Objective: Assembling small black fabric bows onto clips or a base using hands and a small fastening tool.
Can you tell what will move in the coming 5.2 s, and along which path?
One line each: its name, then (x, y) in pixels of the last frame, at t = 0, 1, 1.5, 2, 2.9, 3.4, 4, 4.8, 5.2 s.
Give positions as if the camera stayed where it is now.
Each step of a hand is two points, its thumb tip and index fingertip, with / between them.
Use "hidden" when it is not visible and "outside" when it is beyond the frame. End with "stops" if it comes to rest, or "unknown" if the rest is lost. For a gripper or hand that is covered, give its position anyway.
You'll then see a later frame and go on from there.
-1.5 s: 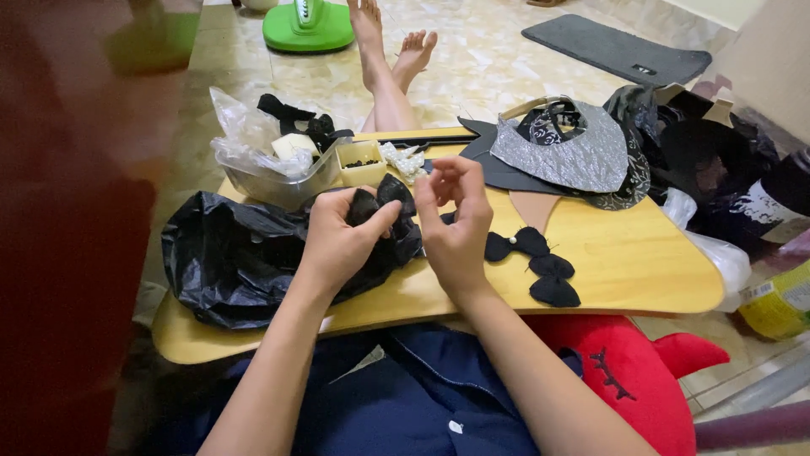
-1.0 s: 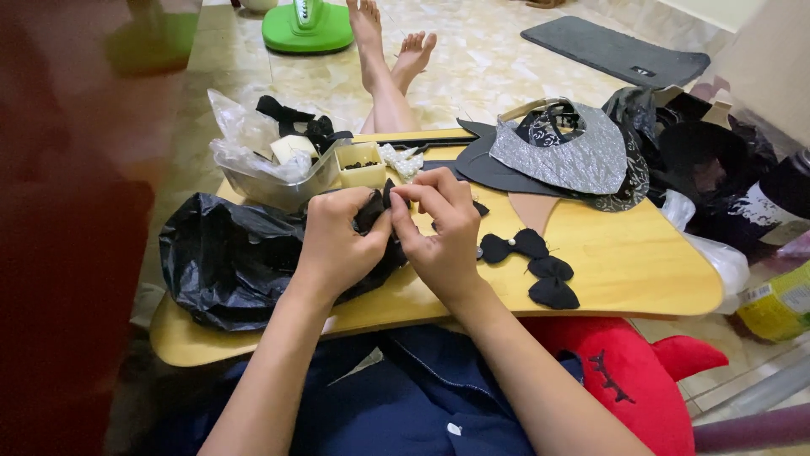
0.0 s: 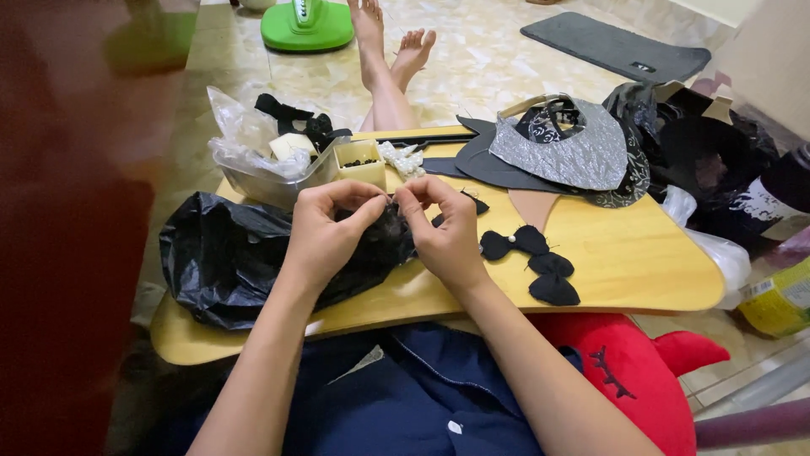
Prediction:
right hand: (397, 190)/(394, 202) (403, 187)/(408, 180) (400, 188)/(399, 194) (429, 186)/(436, 176) (428, 178)/(426, 189) (396, 190)/(392, 194) (402, 190)/(400, 199) (401, 192)/(400, 193) (400, 196)/(400, 205)

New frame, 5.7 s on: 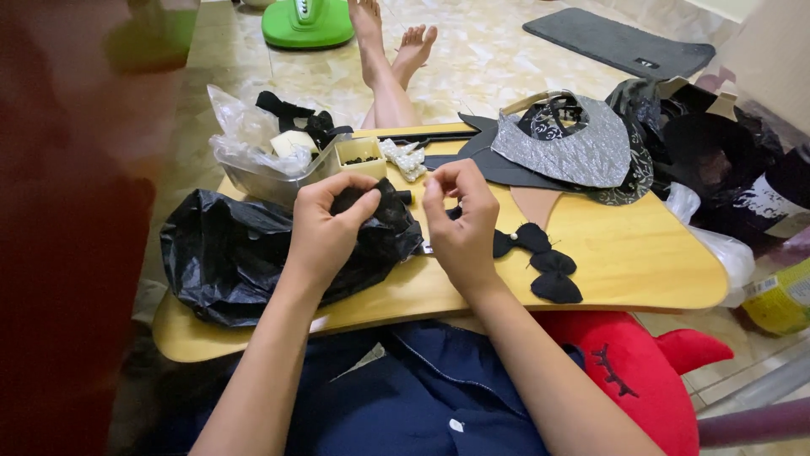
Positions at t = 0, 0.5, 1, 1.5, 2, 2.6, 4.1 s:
small black fabric bow: (375, 200) (397, 196) (388, 207) (386, 207) (382, 210) (379, 210) (398, 210)
left hand: (374, 198)/(380, 192) (391, 198)/(385, 189) (400, 211)/(399, 204) (391, 218)/(398, 212) (383, 214)/(387, 214) (387, 211)/(384, 224) (397, 213)/(398, 224)
right hand: (429, 182)/(426, 189) (420, 170)/(416, 194) (403, 186)/(399, 179) (402, 188)/(404, 197) (396, 194)/(396, 205) (420, 187)/(427, 190) (417, 184)/(410, 201)

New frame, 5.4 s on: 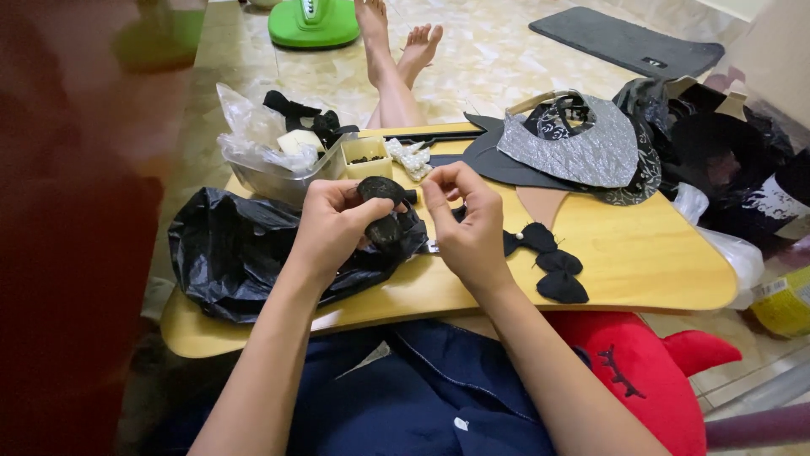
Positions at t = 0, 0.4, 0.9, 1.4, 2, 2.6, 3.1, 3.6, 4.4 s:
left hand: (394, 203)/(387, 216) (401, 212)/(400, 216) (405, 206)/(404, 207) (392, 203)/(394, 192) (398, 208)/(407, 199) (392, 211)/(393, 220) (388, 215)/(389, 220) (392, 206)/(398, 211) (396, 203)/(403, 206)
right hand: (423, 182)/(421, 191) (397, 195)/(401, 197) (417, 179)/(411, 185) (414, 187)/(412, 192) (411, 196)/(409, 203) (430, 177)/(420, 185) (442, 166)/(432, 194) (450, 168)/(443, 186) (410, 196)/(409, 201)

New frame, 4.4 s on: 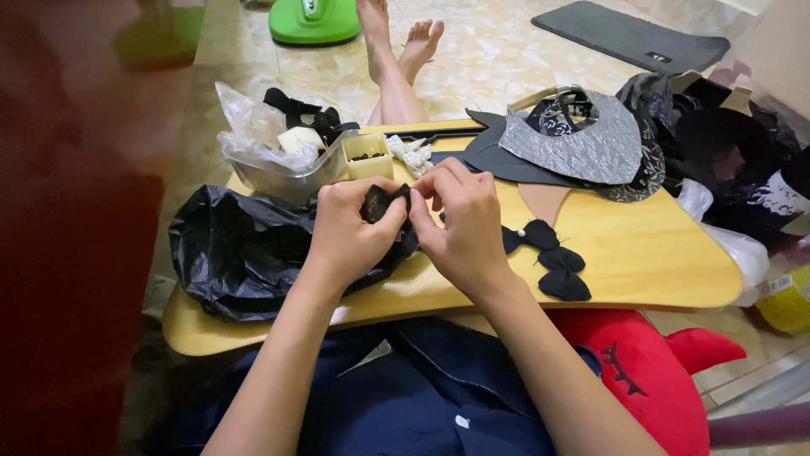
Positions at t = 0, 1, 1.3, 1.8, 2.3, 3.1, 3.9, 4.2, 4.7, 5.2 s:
small black fabric bow: (387, 203) (388, 204) (381, 200) (377, 197) (387, 202) (397, 206) (421, 199) stops
left hand: (398, 199)/(406, 203) (395, 201)/(406, 195) (392, 198)/(400, 198) (383, 188)/(393, 193) (397, 196)/(404, 210) (405, 186)/(406, 230) (379, 169)/(391, 193) (412, 204)/(399, 133) (401, 180)/(402, 155) (377, 165)/(382, 174)
right hand: (412, 192)/(411, 197) (412, 193)/(411, 198) (436, 181)/(435, 184) (414, 186)/(413, 193) (418, 186)/(414, 205) (418, 181)/(414, 184) (441, 176)/(436, 184) (445, 175)/(440, 185) (436, 178)/(436, 188) (438, 178)/(440, 191)

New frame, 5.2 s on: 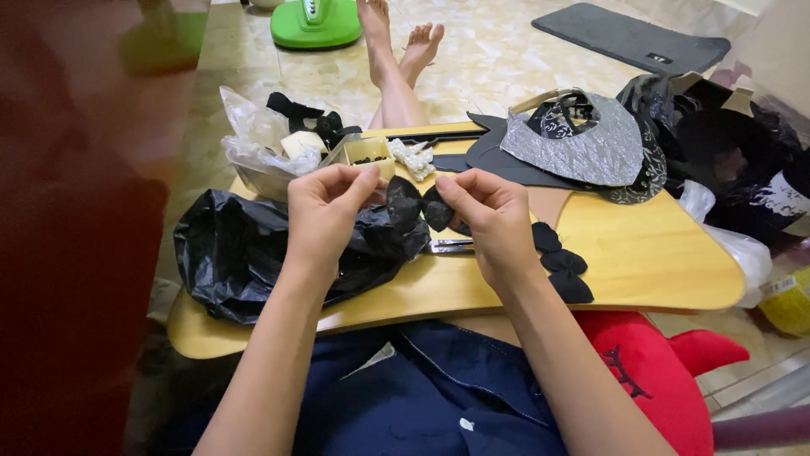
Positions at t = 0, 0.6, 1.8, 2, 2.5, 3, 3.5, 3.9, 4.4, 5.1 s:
small black fabric bow: (420, 204) (405, 188) (412, 210) (411, 212) (411, 218) (409, 194) (408, 192) (409, 196) (408, 197) (400, 195)
left hand: (375, 168)/(380, 176) (385, 172)/(398, 185) (378, 175)/(386, 176) (400, 182)/(397, 174) (383, 173)/(391, 179) (403, 183)/(402, 169) (403, 172)/(409, 187) (408, 183)/(411, 194) (409, 186)/(415, 194) (397, 184)/(404, 190)
right hand: (436, 180)/(437, 193) (382, 206)/(394, 203) (428, 190)/(426, 197) (427, 194)/(427, 201) (430, 199)/(430, 206) (417, 190)/(423, 183) (433, 184)/(432, 169) (417, 193)/(421, 194) (413, 195)/(421, 198) (449, 171)/(445, 190)

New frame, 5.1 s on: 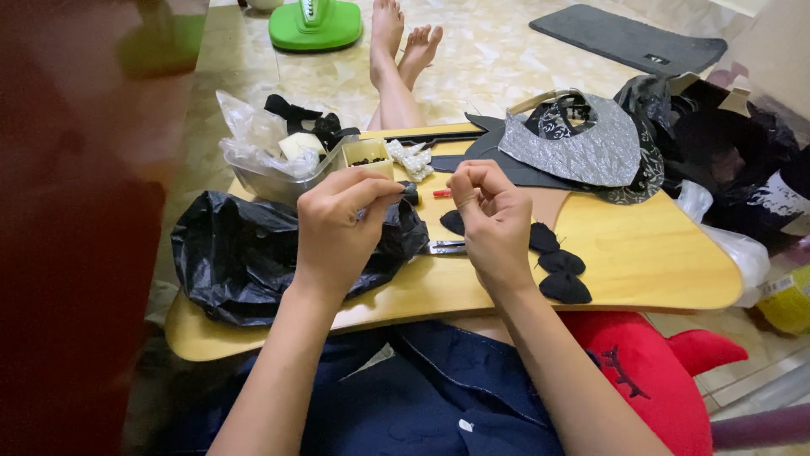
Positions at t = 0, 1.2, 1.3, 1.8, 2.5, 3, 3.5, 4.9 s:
small black fabric bow: (400, 198) (385, 184) (387, 186) (368, 178) (375, 183) (403, 195) (441, 190) (446, 197)
left hand: (397, 186)/(404, 192) (374, 166)/(361, 169) (377, 167)/(364, 169) (354, 163)/(342, 167) (362, 165)/(352, 169) (391, 174)/(382, 174) (440, 235)/(428, 211) (410, 216)/(430, 203)
right hand: (449, 174)/(444, 192) (396, 227)/(397, 225) (396, 224)/(398, 223) (404, 218)/(406, 212) (389, 228)/(402, 201) (426, 181)/(415, 193) (460, 169)/(461, 177) (453, 176)/(453, 193)

